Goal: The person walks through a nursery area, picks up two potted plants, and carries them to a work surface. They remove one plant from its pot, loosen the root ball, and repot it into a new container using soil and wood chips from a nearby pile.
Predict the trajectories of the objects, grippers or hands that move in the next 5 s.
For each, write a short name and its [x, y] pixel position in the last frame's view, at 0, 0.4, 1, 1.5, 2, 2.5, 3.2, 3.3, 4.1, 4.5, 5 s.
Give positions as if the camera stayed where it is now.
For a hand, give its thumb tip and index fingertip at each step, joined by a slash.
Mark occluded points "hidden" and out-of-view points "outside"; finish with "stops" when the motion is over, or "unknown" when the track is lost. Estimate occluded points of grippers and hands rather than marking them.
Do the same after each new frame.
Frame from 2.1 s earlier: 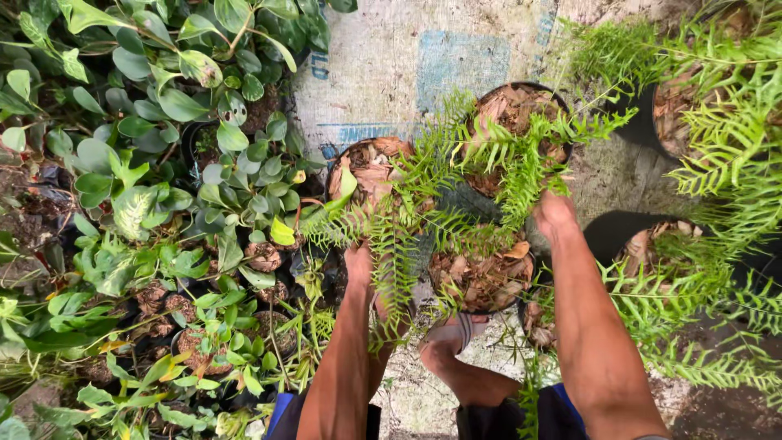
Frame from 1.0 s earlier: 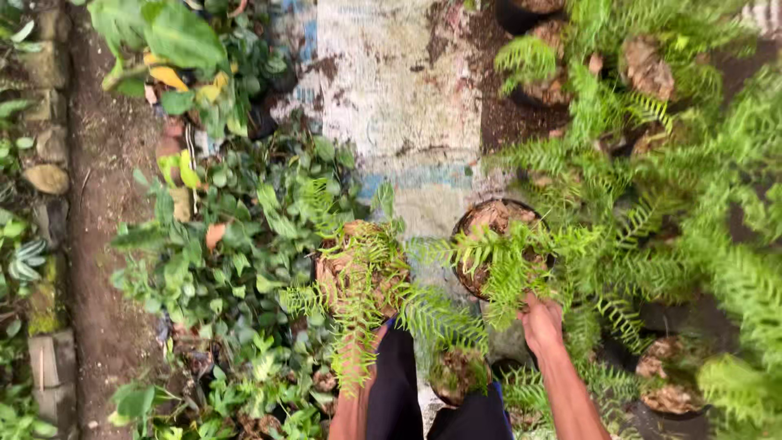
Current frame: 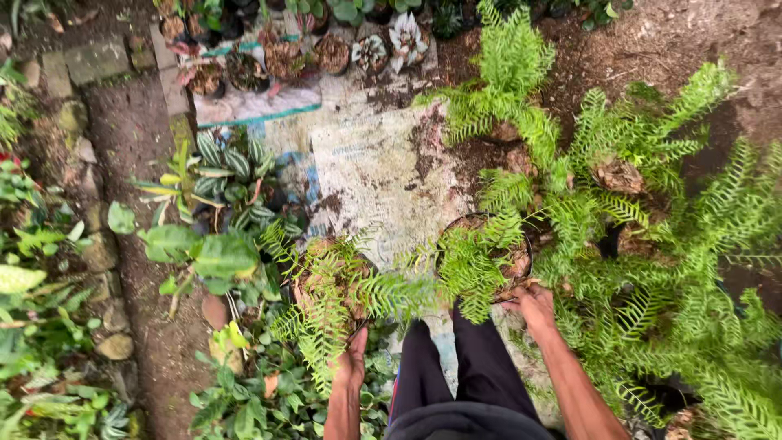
potted fern with long fronds: [332, 284] [317, 159] [343, 17] [395, 19] [389, 43] [382, 46] [360, 45] [364, 45] [432, 12] [421, 15] [429, 48]
compact fern in black pot: [485, 259] [458, 203] [405, 143] [413, 129] [415, 135] [415, 135] [415, 135] [415, 135] [419, 142] [470, 120] [502, 111]
large bushy potted fern: [501, 116] [501, 116] [501, 116] [501, 116] [501, 116] [527, 97] [587, 83] [583, 86] [576, 99] stops
left hand: [337, 316]/[342, 304] [322, 229]/[328, 223] [300, 92]/[309, 92] [348, 67]/[358, 64] [346, 85]/[351, 82] [336, 88]/[342, 89] [340, 81]/[346, 85] [342, 80]/[348, 85] [384, 49]/[387, 47] [373, 50]/[381, 48] [377, 82]/[381, 79]
right hand: [515, 280]/[508, 277] [491, 214]/[493, 215] [429, 141]/[438, 142] [430, 132]/[433, 138] [504, 153]/[493, 143] [521, 126]/[520, 122] [586, 85]/[586, 82] [582, 86]/[585, 85] [433, 165]/[441, 157] [481, 139]/[477, 143] [497, 121]/[503, 124]

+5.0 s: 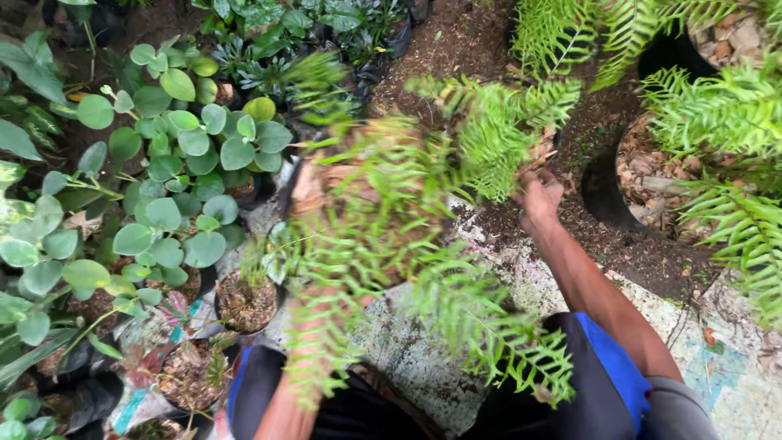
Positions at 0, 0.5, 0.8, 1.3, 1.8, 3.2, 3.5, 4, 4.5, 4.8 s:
potted fern with long fronds: [367, 202] [436, 232] [430, 247] [429, 310] [446, 338] outside outside outside hidden hidden
left hand: [326, 291]/[327, 277] [437, 282]/[443, 281] [454, 284]/[456, 284] [412, 278]/[416, 274] [445, 297]/[442, 289] [527, 420]/[511, 384] outside/[572, 417] outside unknown
right hand: [523, 158]/[527, 152] [560, 241]/[547, 236] [534, 231]/[530, 232] [462, 222]/[462, 230] [433, 213]/[425, 206] outside outside outside unknown

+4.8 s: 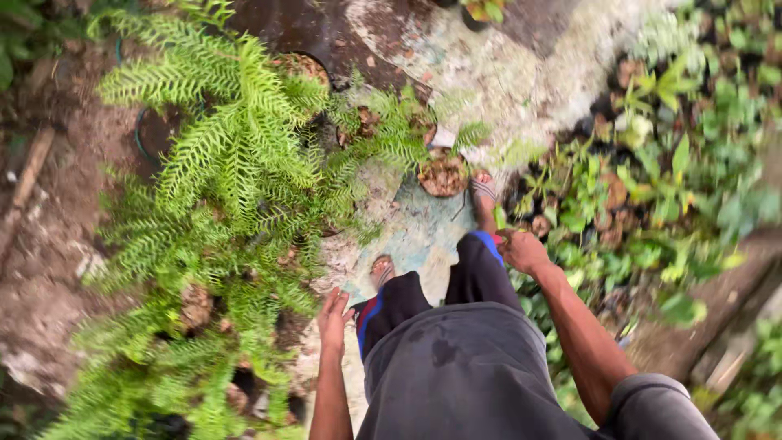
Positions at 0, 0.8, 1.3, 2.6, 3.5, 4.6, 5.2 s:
sparse fern in black pot: [442, 174] [442, 174] [442, 174] [369, 246] [322, 380] [323, 366] [323, 366]
left hand: [344, 289]/[337, 280] [472, 238]/[465, 239] [478, 210]/[473, 210] [480, 296]/[474, 292] [401, 301]/[388, 313] [396, 280]/[382, 280] [398, 245]/[381, 241]
right hand: [491, 244]/[489, 227] [487, 106]/[480, 103] [448, 140]/[441, 138] [384, 230]/[387, 231] [328, 368]/[331, 366] [365, 272]/[358, 274] [435, 138]/[434, 141]

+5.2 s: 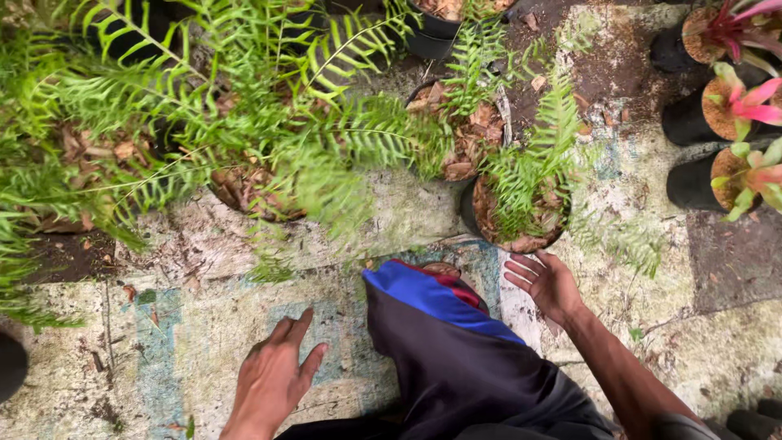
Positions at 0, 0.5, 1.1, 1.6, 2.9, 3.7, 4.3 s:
small fern in black pot: [519, 208] [505, 218] [228, 296] [85, 373] [96, 381] [106, 380] [106, 380]
left hand: [323, 343]/[306, 301] [270, 345]/[253, 318] [282, 406]/[270, 400] [307, 418]/[289, 408] [293, 434]/[272, 427] [291, 344]/[273, 327] [299, 346]/[281, 330]
right hand: [540, 249]/[524, 249] [535, 254]/[521, 248] [259, 287]/[252, 274] [115, 353]/[120, 357] [105, 363]/[125, 365] [447, 202]/[436, 204] [476, 154]/[467, 150]

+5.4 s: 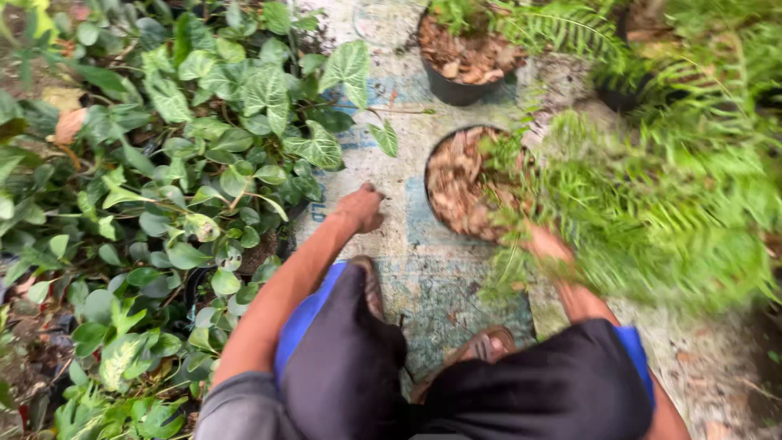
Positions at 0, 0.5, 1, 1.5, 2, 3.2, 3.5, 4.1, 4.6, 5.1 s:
small fern in black pot: [479, 181] [481, 201] [472, 197] [467, 189] stops
left hand: [385, 216]/[385, 197] [378, 121]/[356, 66] [348, 105]/[332, 68] [368, 117]/[363, 101] [415, 162]/[391, 141] outside/[215, 412] outside unknown
right hand: [517, 214]/[502, 211] [522, 172]/[518, 159] [484, 161]/[483, 174] [547, 172]/[546, 138] [539, 191]/[533, 187] [726, 404]/[662, 312] outside unknown

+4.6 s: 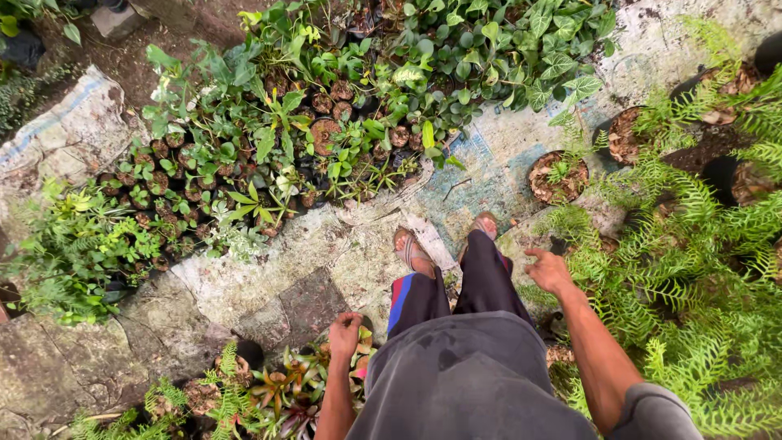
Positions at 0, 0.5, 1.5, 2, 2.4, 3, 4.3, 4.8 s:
round-leaved plant in small black pot: [470, 83] [470, 83] [470, 83] [483, 88] [497, 114] [490, 163] [382, 216] [454, 169]
left hand: [362, 311]/[360, 310] [410, 265]/[407, 259] [431, 221]/[433, 208] [428, 221]/[428, 207] [433, 219]/[434, 204] [448, 207]/[449, 196] [380, 248]/[375, 243] [375, 229]/[371, 217]
right hand: [520, 264]/[520, 245] [507, 212]/[508, 203] [477, 97]/[474, 100] [493, 89]/[498, 93] [514, 122]/[513, 122] [502, 174]/[504, 170] [391, 203]/[391, 201] [473, 174]/[475, 172]

